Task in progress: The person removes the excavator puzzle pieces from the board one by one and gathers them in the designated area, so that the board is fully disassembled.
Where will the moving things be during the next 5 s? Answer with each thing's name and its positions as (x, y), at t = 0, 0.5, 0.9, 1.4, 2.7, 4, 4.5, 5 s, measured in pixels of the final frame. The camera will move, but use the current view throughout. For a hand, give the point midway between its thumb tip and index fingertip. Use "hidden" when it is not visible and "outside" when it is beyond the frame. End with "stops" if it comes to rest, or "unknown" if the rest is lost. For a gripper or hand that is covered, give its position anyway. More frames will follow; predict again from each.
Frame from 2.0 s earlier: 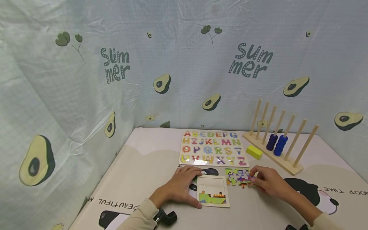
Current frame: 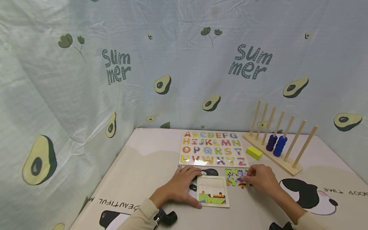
green corner puzzle piece: (204, 198) (204, 198) (204, 198) (203, 195) (219, 192) (231, 192) (231, 192) hidden
right hand: (242, 179) (212, 190) (199, 198) (200, 197) (216, 185) (230, 187) (227, 185) (213, 197)

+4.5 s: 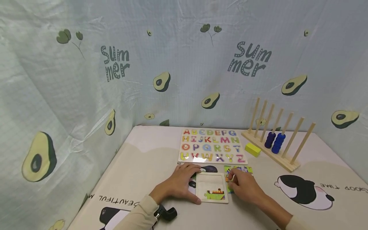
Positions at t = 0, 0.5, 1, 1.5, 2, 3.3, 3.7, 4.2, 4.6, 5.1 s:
green and orange edge puzzle piece: (212, 195) (212, 195) (212, 195) (211, 195) (214, 194) (243, 189) (242, 189) (241, 189) (240, 189) hidden
right hand: (226, 182) (212, 194) (211, 196) (210, 195) (212, 190) (242, 186) (243, 187) (243, 188) (243, 189) (236, 189)

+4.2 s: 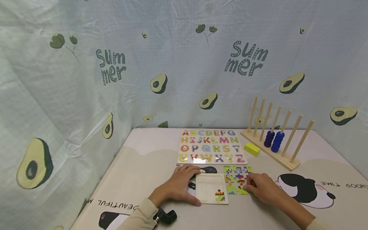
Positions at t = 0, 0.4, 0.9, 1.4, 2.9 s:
orange and green corner puzzle piece: (220, 195) (220, 195) (220, 195) (220, 195) (240, 184)
right hand: (243, 188) (243, 189) (236, 190) (215, 194) (233, 182)

